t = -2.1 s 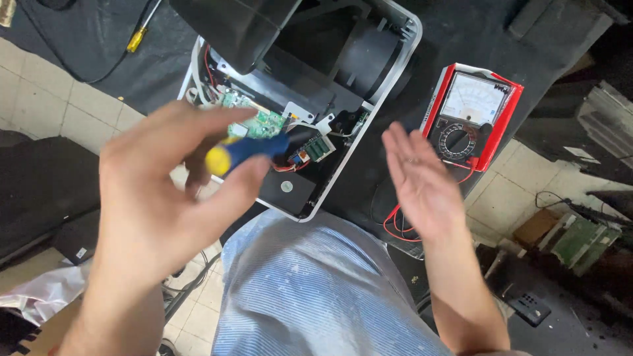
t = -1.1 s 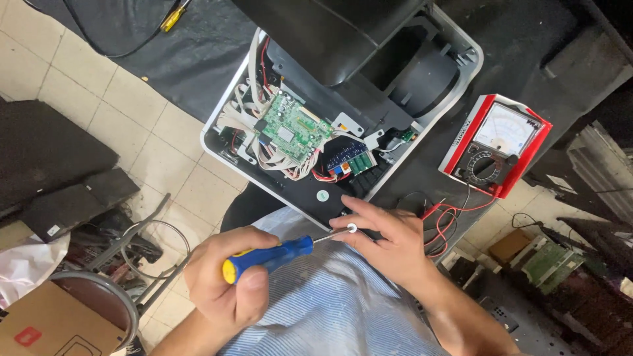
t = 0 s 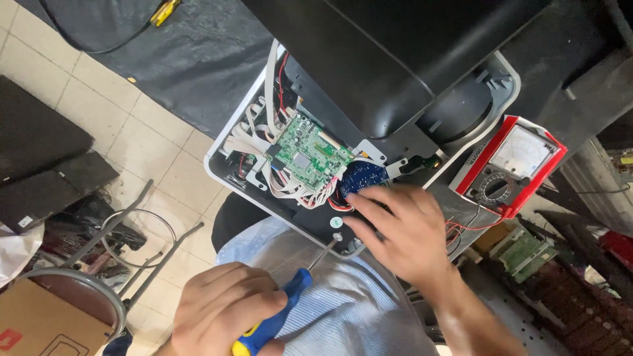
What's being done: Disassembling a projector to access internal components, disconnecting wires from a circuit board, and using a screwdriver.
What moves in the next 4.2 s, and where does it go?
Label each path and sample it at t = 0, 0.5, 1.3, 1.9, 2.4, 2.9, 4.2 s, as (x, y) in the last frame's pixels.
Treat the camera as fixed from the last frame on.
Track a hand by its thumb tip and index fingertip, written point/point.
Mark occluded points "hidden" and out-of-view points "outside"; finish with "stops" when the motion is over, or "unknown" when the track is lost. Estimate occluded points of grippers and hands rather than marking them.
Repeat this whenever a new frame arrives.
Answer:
blue and yellow screwdriver: (287, 299) (281, 299) (306, 261) (323, 236) (307, 301) (316, 318) (311, 254)
small silver screw: (337, 237) (325, 241) (331, 206) (340, 219) (350, 233) (354, 246) (334, 205)
red, white and black wire bundle: (339, 206) (342, 195) (338, 186) (341, 184) (342, 191) (349, 202) (339, 187)
left hand: (279, 353)/(281, 296) (274, 353)/(278, 296) (316, 304)/(304, 259) (339, 258)/(324, 228) outside/(291, 305) outside/(297, 320) (324, 292)/(311, 253)
right hand: (346, 217)/(353, 201) (340, 190)/(353, 184) (341, 186)/(345, 188) (344, 182)/(347, 185) (344, 194)/(349, 187) (339, 241)/(343, 231) (340, 186)/(341, 183)

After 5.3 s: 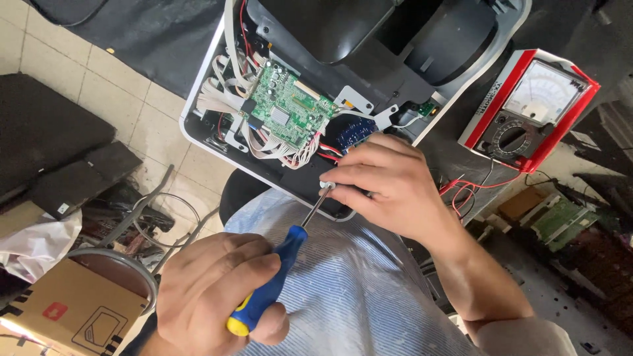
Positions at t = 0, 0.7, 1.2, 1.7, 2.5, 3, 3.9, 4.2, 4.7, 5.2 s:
blue and yellow screwdriver: (282, 257) (280, 247) (285, 223) (300, 201) (297, 174) (294, 175) (289, 165) (288, 164) (293, 166) (294, 166)
small silver screw: (330, 185) (318, 185) (309, 164) (315, 149) hidden hidden hidden hidden hidden hidden
red, white and black wire bundle: (330, 152) (330, 152) (326, 143) (329, 140) (329, 141) (332, 142) (341, 143) stops
left hand: (275, 318)/(269, 263) (308, 265)/(278, 242) (311, 237)/(284, 220) (324, 209)/(301, 198) (321, 169)/(296, 160) (317, 163)/(297, 159) (308, 154)/(288, 150) (307, 153)/(287, 148) (312, 152)/(291, 151) (313, 153)/(290, 152)
right hand: (321, 185)/(323, 179) (330, 189)/(330, 156) (326, 143)/(334, 141) (330, 142)/(339, 140) (334, 141)/(341, 142) (339, 142)/(346, 145) (343, 145)/(360, 154) (342, 146)/(360, 153) (345, 144)/(356, 151) (345, 142)/(353, 147)

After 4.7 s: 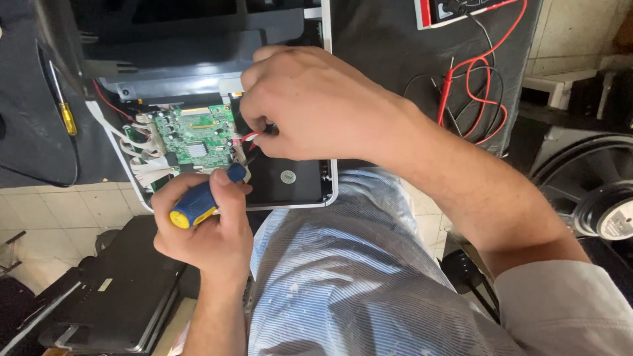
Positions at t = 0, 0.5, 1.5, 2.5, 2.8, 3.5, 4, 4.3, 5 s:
blue and yellow screwdriver: (211, 194) (213, 193) (194, 210) (203, 192) (197, 190) (200, 175) (217, 182) (240, 190) (258, 160)
left hand: (218, 169)/(202, 181) (219, 169)/(203, 182) (193, 187)/(180, 198) (210, 163)/(196, 177) (204, 158)/(190, 175) (212, 145)/(197, 160) (239, 161)/(214, 163) (257, 183)/(246, 168) (278, 171)/(223, 143)
right hand: (262, 134)/(279, 133) (264, 132)/(277, 131) (260, 132)/(274, 132) (262, 132)/(276, 130) (265, 133)/(276, 130) (264, 132)/(269, 130) (263, 135)/(275, 129) (267, 132)/(277, 132) (267, 157)/(263, 145)

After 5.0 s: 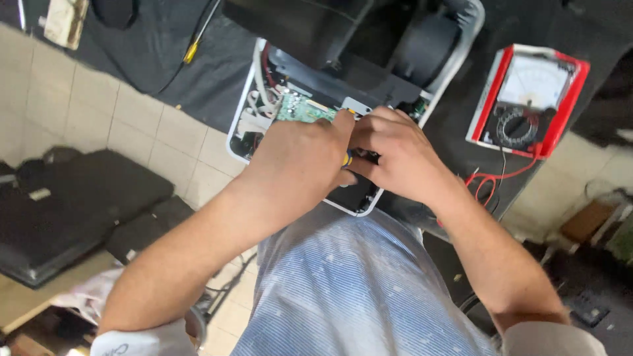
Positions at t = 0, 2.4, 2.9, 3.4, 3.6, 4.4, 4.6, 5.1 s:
left hand: (351, 174)/(336, 136) (355, 156)/(352, 173) (341, 141)/(353, 161) (349, 169)/(352, 184) (345, 162)/(347, 189) (342, 169)/(351, 188) (338, 172)/(347, 187) (327, 194)/(342, 184)

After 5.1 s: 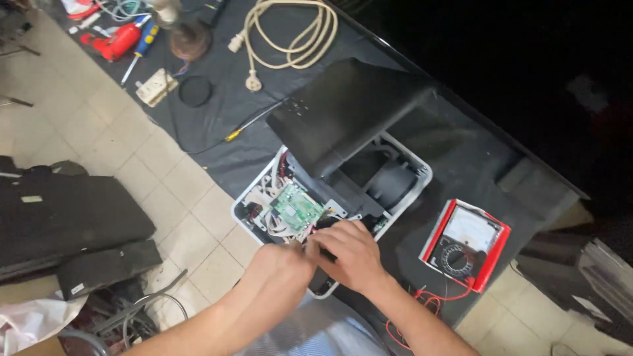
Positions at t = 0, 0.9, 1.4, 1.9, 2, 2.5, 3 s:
blue and yellow screwdriver: hidden hidden (213, 211) (197, 144) (201, 138) (212, 119) (206, 115)
red, white and black wire bundle: hidden hidden (314, 233) (308, 231) (303, 231) stops
left hand: (293, 266)/(307, 261) (305, 262)/(302, 258) (204, 207)/(203, 206) (184, 132)/(185, 133) (189, 123)/(191, 126) (205, 135)/(194, 130) (210, 129)/(209, 130)
right hand: (314, 246)/(312, 237) (313, 255)/(317, 238) (317, 241)/(318, 240) (316, 235)/(315, 233) (313, 233)/(311, 233) (300, 210)/(303, 206) (340, 148)/(354, 151)

